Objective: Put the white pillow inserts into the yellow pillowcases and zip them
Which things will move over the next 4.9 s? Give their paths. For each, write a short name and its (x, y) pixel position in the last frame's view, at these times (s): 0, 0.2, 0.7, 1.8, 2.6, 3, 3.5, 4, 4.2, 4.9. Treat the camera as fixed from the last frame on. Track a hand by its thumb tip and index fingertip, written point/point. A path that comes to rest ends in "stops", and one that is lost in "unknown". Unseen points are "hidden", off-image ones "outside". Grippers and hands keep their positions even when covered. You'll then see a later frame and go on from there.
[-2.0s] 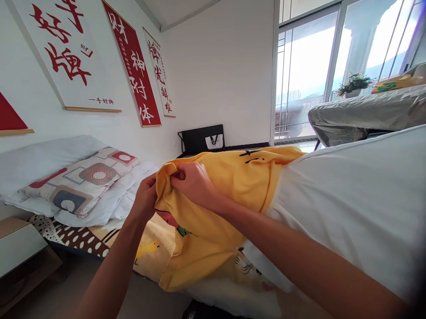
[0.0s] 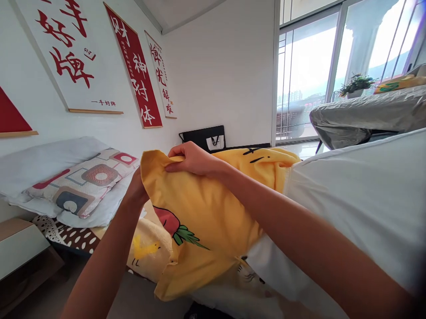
yellow carrot-print pillowcase: (210, 208) (209, 208) (209, 210) (212, 211) (207, 212) (206, 220) (209, 206) (207, 197) (209, 191) (214, 198)
white pillow insert: (343, 213) (340, 211) (343, 213) (342, 208) (343, 214) (336, 233) (342, 232) (325, 232) (325, 231) (337, 238)
left hand: (160, 167)/(157, 169) (164, 170)/(159, 170) (122, 163)/(152, 159) (170, 166)/(165, 173) (168, 168)/(156, 170) (162, 191)/(151, 192) (169, 164)/(163, 163) (160, 166)/(159, 164) (160, 167)/(162, 155) (200, 171)/(193, 175)
right hand: (165, 171)/(171, 168) (166, 173)/(169, 169) (167, 165)/(173, 160) (185, 157)/(181, 166) (201, 153)/(212, 160) (223, 187)/(216, 182) (229, 169)/(226, 168) (247, 170)/(253, 169) (245, 160)/(251, 160) (244, 160)/(242, 161)

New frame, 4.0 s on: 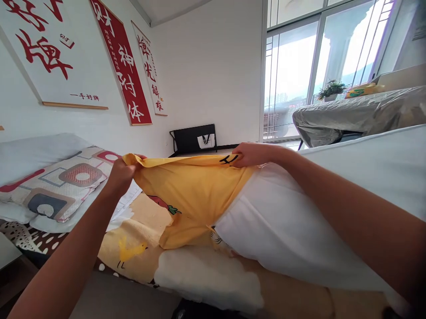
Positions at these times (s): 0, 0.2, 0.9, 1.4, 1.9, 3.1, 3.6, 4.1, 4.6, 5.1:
yellow carrot-print pillowcase: (194, 193) (196, 188) (200, 194) (202, 200) (202, 199) (196, 197) (199, 197) (199, 204) (195, 186) (196, 182)
white pillow insert: (300, 222) (299, 220) (308, 226) (335, 213) (326, 207) (312, 214) (297, 230) (301, 233) (305, 212) (278, 188)
left hand: (146, 163)/(145, 161) (145, 164)/(148, 152) (187, 168)/(180, 172) (180, 176)/(178, 179) (174, 179)/(173, 178) (149, 166)/(144, 168) (180, 167)/(171, 174) (167, 189)/(166, 189) (171, 159)/(164, 157) (170, 160)/(163, 164)
right hand: (233, 166)/(239, 165) (231, 157)/(236, 157) (229, 156)/(228, 158) (218, 153)/(213, 159) (221, 149)/(216, 153) (200, 169)/(200, 168) (196, 156)/(206, 162) (220, 167)/(217, 170) (233, 158)/(242, 159) (249, 155)/(249, 156)

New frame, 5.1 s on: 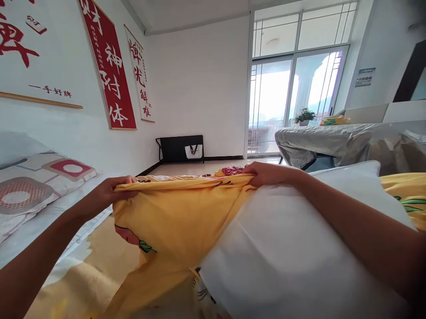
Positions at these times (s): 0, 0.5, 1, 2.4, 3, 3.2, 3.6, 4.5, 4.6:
yellow carrot-print pillowcase: (178, 226) (175, 215) (145, 223) (158, 238) (144, 234) (139, 230) (142, 220) (150, 213) (165, 191)
white pillow insert: (293, 248) (283, 239) (240, 236) (228, 225) (223, 241) (219, 242) (229, 240) (242, 251) (247, 241)
left hand: (142, 192)/(131, 195) (126, 164)/(114, 174) (134, 171)/(126, 174) (195, 213)/(186, 225) (187, 213)/(186, 216) (181, 201)/(186, 192) (206, 200)/(207, 200) (215, 210)/(214, 211) (187, 195)/(187, 197)
right hand: (246, 186)/(246, 187) (270, 167)/(269, 172) (239, 174)/(237, 172) (221, 263)/(211, 259) (204, 207)/(211, 202) (204, 211)/(207, 202) (197, 240)/(189, 226) (224, 194)/(220, 191) (235, 186)/(229, 181)

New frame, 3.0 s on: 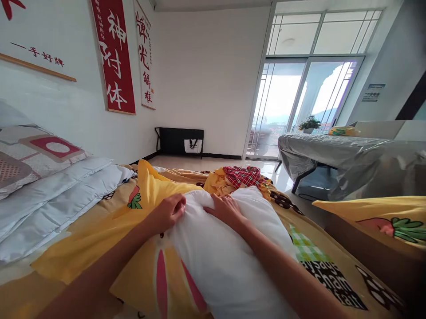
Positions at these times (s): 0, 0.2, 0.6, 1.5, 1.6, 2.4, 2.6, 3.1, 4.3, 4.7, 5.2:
yellow carrot-print pillowcase: (133, 235) (128, 230) (133, 219) (143, 213) (164, 188) (209, 206) (212, 211) (218, 221) (213, 226) (225, 160) (198, 194)
white pillow insert: (223, 248) (220, 251) (234, 253) (252, 271) (262, 262) (311, 234) (317, 242) (331, 266) (327, 289) (328, 236) (209, 250)
left hand: (186, 214)/(184, 217) (180, 200)/(187, 189) (210, 202)/(210, 202) (225, 219)/(221, 219) (193, 197)/(192, 198) (161, 175)/(160, 175) unknown
right hand: (205, 208)/(212, 203) (206, 214)/(209, 203) (196, 249)/(187, 231) (232, 198)/(227, 194) (246, 191)/(239, 183) (278, 231)/(266, 212) (269, 245)/(264, 215) (182, 188)/(181, 193) (270, 227)/(258, 223) (327, 164)/(319, 162) (221, 208)/(220, 194)

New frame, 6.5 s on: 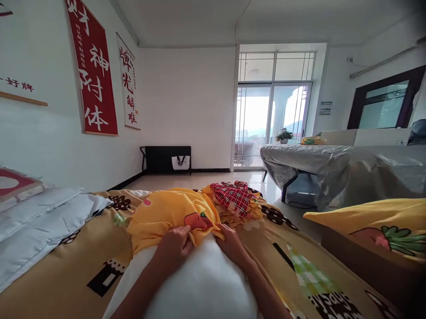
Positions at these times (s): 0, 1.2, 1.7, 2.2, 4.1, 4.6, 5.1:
yellow carrot-print pillowcase: (174, 214) (169, 236) (174, 248) (179, 260) (182, 261) (180, 263) (179, 265)
right hand: (219, 237)/(211, 224) (246, 226)/(242, 223) unknown

